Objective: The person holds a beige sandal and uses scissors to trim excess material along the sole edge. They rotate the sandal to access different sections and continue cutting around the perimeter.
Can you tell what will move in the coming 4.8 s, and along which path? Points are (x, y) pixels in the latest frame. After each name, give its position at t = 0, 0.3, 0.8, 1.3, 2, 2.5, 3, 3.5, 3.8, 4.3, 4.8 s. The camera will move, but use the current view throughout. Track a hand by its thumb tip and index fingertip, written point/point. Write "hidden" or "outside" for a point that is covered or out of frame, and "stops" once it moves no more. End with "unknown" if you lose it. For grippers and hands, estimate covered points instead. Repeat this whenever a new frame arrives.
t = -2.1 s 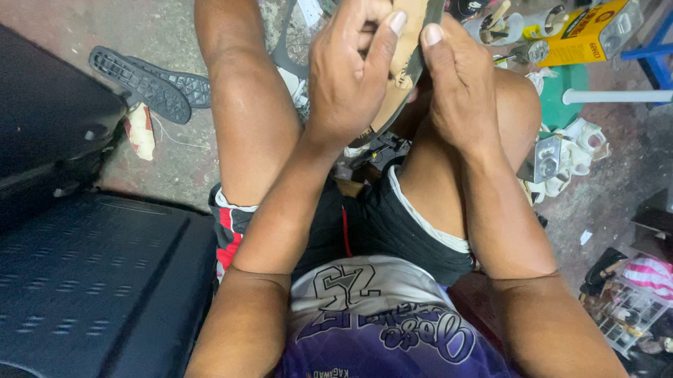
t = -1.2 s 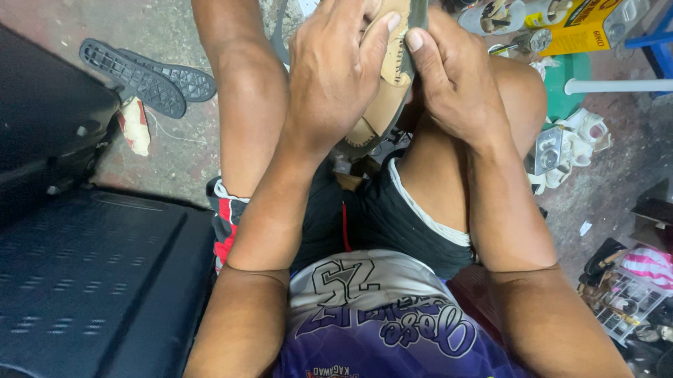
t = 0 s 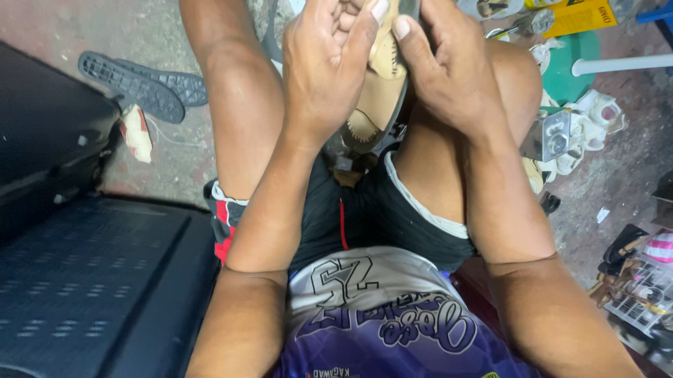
beige sandal with gray sole: (385, 55) (386, 58) (395, 64) (397, 70) (393, 63) (391, 62) (394, 63) (384, 33) (385, 26) (385, 22) (376, 43)
left hand: (369, 11)/(369, 9) (369, 5)/(353, 21) (392, 44)/(379, 13) (386, 32)/(382, 26) (375, 21)/(361, 37) (375, 25)/(367, 45) (379, 29)/(368, 40) outside outside (387, 21)/outside (396, 17)/outside
right hand: (401, 25)/(410, 21) (401, 45)/(394, 24) (408, 22)/(399, 24) (414, 27)/(412, 36) (420, 21)/(419, 35) (417, 39)/(421, 40) (418, 35)/(411, 37) (424, 17)/(398, 1) (431, 14)/(398, 4) outside/(427, 20) outside/(423, 21)

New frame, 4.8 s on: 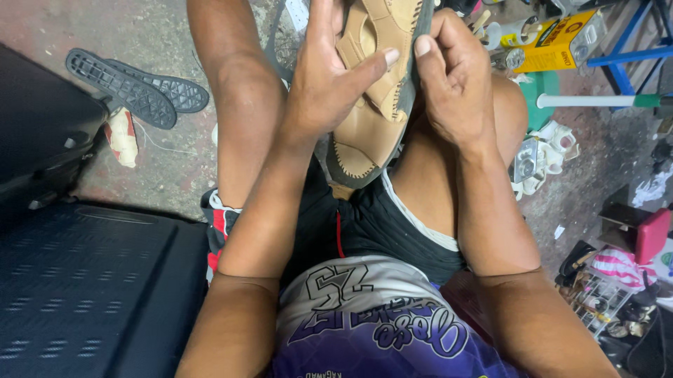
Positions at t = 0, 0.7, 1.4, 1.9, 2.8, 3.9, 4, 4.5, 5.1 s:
beige sandal with gray sole: (379, 73) (375, 63) (400, 53) (383, 51) (385, 56) (389, 35) (395, 40) (408, 33) (393, 31)
left hand: (399, 52)/outside (383, 35)/outside (414, 83)/(411, 41) (394, 39)/(386, 42) (392, 56)/(375, 31) (402, 29)/outside (392, 29)/outside (352, 36)/outside (377, 42)/(390, 17)
right hand: (421, 37)/(420, 57) (401, 66)/(391, 43) (438, 22)/(426, 42) (403, 60)/(404, 62) (419, 54)/(409, 54) (432, 45)/(412, 58) (438, 44)/(411, 54) (471, 23)/(435, 32) (448, 35)/(411, 45)

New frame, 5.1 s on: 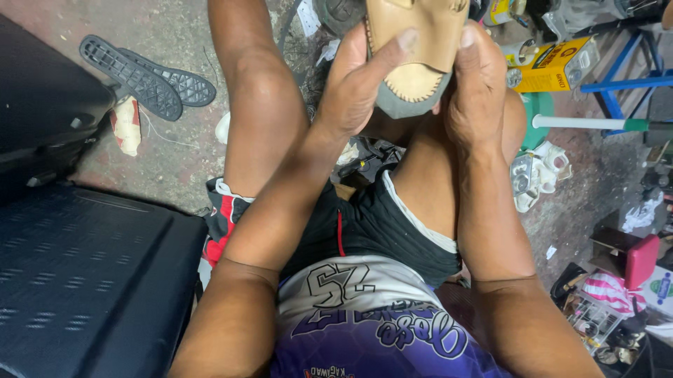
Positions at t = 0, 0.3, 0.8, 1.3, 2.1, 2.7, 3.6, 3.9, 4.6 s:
beige sandal with gray sole: (415, 29) (413, 29) (416, 21) (390, 8) (415, 78) (270, 152) (292, 112) (296, 109) (336, 153)
left hand: (399, 39)/(412, 16) (358, 14)/(388, 7) (393, 27)/outside (411, 60)/(416, 28) (404, 143)/(404, 129) (267, 88)/(265, 79) (285, 78)/(288, 72) (289, 71)/(288, 63) (310, 94)/(323, 98)
right hand: (471, 35)/(431, 44) (468, 35)/(428, 50) (476, 32)/(438, 57) (455, 42)/(432, 51) (462, 86)/(464, 81) (455, 118)/(447, 109) (409, 196)/(403, 199) (416, 192)/(411, 196) (400, 156)/(398, 161)

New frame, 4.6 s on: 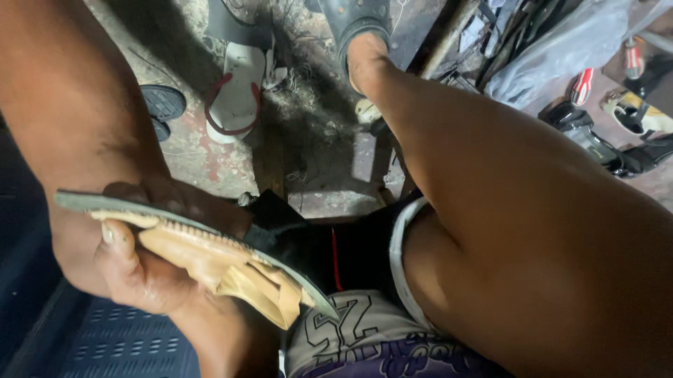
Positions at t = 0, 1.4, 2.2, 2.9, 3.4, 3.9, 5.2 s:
beige sandal with gray sole: (210, 257) (240, 198) (215, 202) (202, 202) (230, 315) (278, 364) outside
large metal scissors: hidden hidden hidden hidden (407, 166) (427, 135) (376, 299)
left hand: (121, 227)/(160, 190) (171, 157)/(175, 132) (129, 164)/(140, 124) (102, 170)/(104, 122) (147, 303)/(141, 274) (205, 353)/(212, 330) (231, 373)/(246, 352)

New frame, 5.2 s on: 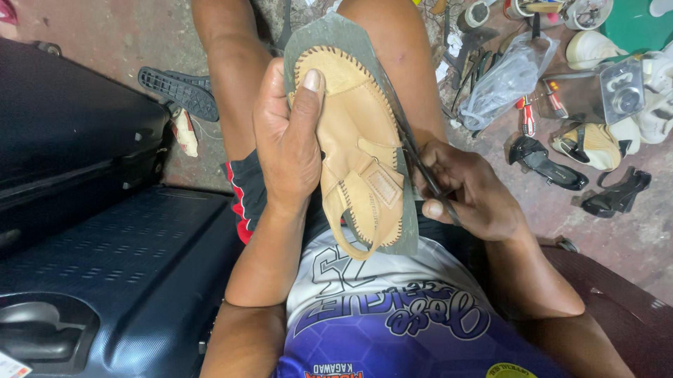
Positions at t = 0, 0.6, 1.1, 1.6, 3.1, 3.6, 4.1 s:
large metal scissors: (406, 136) (406, 137) (409, 133) (411, 129) (412, 126) (419, 125) (418, 124)
left hand: (313, 76)/(324, 75) (312, 77)/(323, 76) (322, 74)/(330, 75) (330, 74)/(337, 75) (342, 80)/(347, 72) (357, 78)/(363, 63) (355, 80)/(364, 66)
right hand: (421, 207)/(429, 184) (418, 207)/(428, 190) (419, 200)/(423, 187) (422, 201)/(427, 184) (419, 195)/(424, 173) (420, 194)/(425, 167) (421, 195)/(431, 178)

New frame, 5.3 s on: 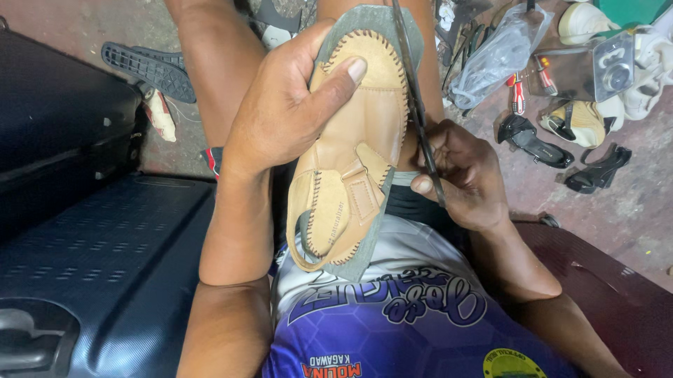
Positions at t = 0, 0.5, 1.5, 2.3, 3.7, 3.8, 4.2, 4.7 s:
beige sandal with gray sole: (352, 145) (350, 145) (343, 153) (341, 153) (336, 118) (335, 115) (335, 135) (315, 125)
large metal scissors: (416, 110) (420, 109) (417, 114) (423, 111) (445, 94) (443, 91) (443, 86) (436, 90)
left hand: (360, 65)/(371, 48) (373, 68)/(381, 42) (373, 79)/(377, 61) (376, 82)/(388, 60) (231, 100)/(305, 79) (254, 102)/(322, 78) (375, 175)/(366, 125) (393, 91)/(408, 87)
right hand: (414, 184)/(426, 162) (424, 182)/(419, 146) (420, 189)/(420, 153) (422, 186)/(428, 164) (431, 166)/(439, 148) (432, 166)/(438, 151) (424, 164)/(435, 149) (420, 169)/(424, 150)

